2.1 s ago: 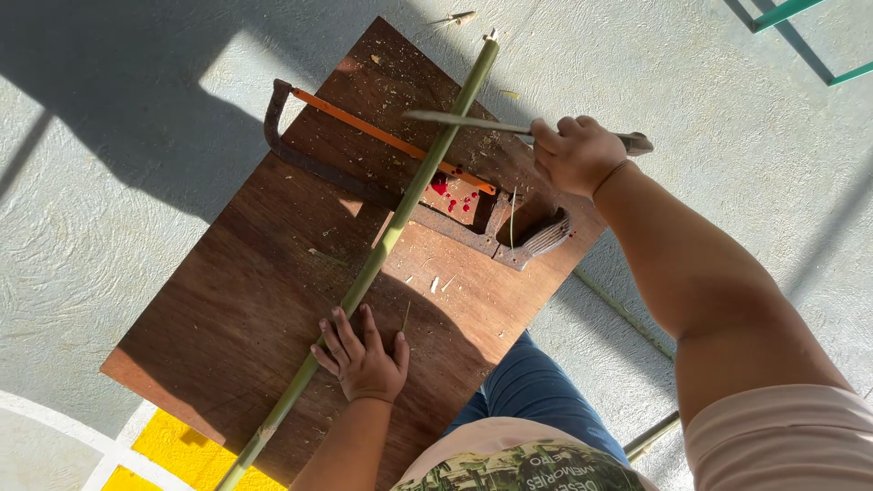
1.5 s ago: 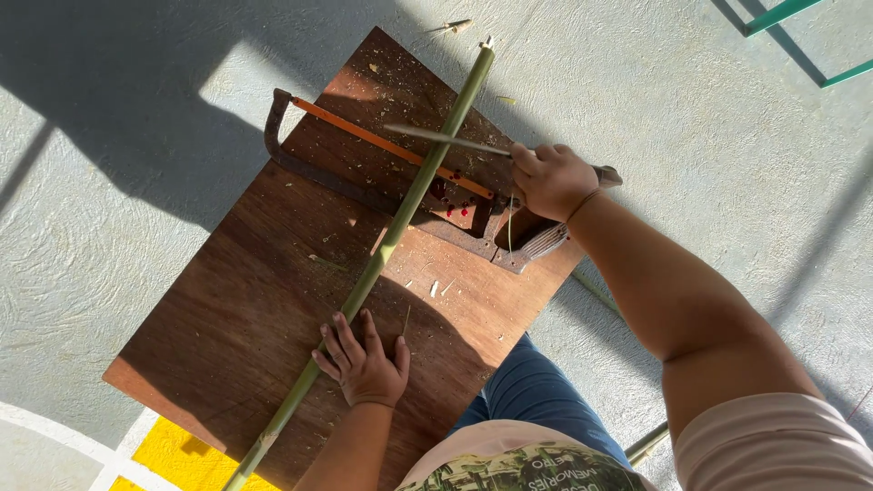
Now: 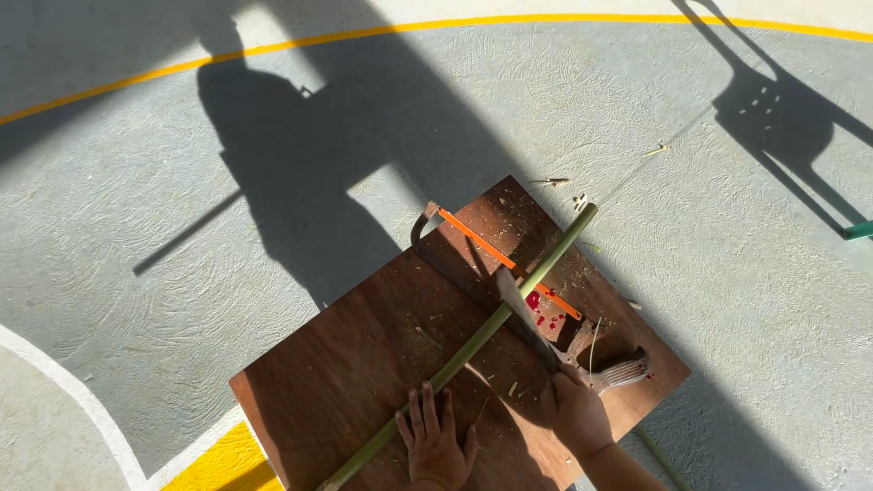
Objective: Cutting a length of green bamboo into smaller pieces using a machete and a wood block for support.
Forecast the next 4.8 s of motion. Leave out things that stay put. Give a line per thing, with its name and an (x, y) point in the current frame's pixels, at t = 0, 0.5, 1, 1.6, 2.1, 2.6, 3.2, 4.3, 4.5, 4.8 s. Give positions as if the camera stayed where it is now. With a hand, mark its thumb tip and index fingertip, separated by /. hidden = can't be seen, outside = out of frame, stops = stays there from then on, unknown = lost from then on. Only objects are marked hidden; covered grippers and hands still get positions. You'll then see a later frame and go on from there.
machete with dark handle: (536, 337) (524, 346) (524, 343) (532, 344) (533, 341) (527, 348) (534, 343) (545, 308) stops
right hand: (548, 387)/(553, 388) (530, 387)/(534, 388) (543, 393)/(550, 391) (555, 381)/(563, 382) (551, 387)/(559, 386) (550, 389)/(555, 386) (555, 386)/(565, 387) (548, 353)/(556, 354) stops

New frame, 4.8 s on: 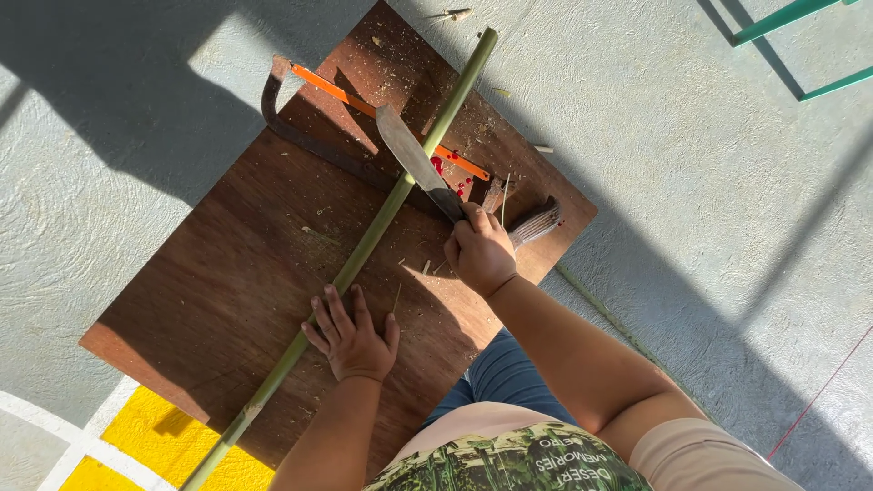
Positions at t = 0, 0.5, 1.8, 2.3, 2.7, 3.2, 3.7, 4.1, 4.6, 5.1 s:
machete with dark handle: (436, 188) (440, 186) (460, 196) stops
right hand: (452, 237)/(457, 230) (481, 238)/(481, 257) (570, 162)/(566, 156) (584, 115)/(569, 111) (565, 142)/(549, 138) (535, 170)/(528, 178) (553, 163)/(552, 172) (545, 168)/(540, 172) (558, 165)/(548, 167) (550, 171)/(544, 177)

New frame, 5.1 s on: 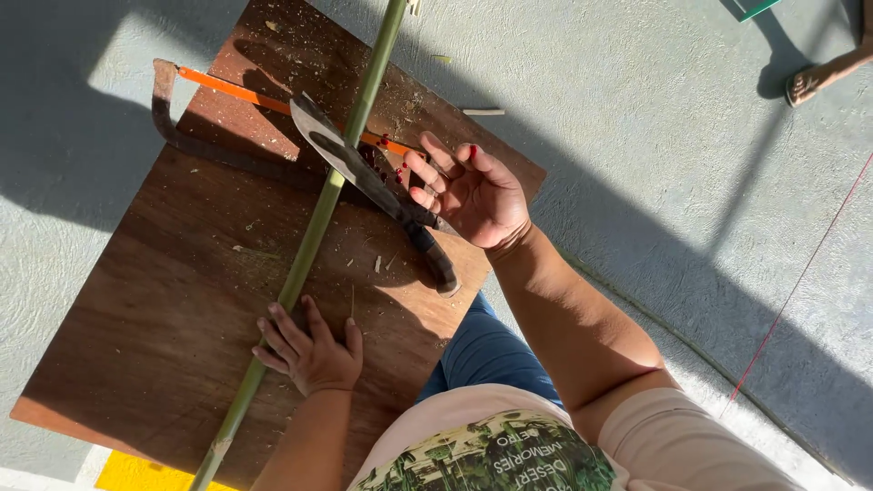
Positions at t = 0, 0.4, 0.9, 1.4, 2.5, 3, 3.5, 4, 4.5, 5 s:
right hand: (473, 147)/(466, 155) (489, 133)/(478, 138) (495, 132)/(484, 135) (501, 136)/(488, 137) (473, 165)/(477, 167) (459, 180)/(463, 178) (402, 262)/(405, 262) (397, 267)/(401, 264) (397, 269)/(400, 266) (447, 223)/(443, 222)

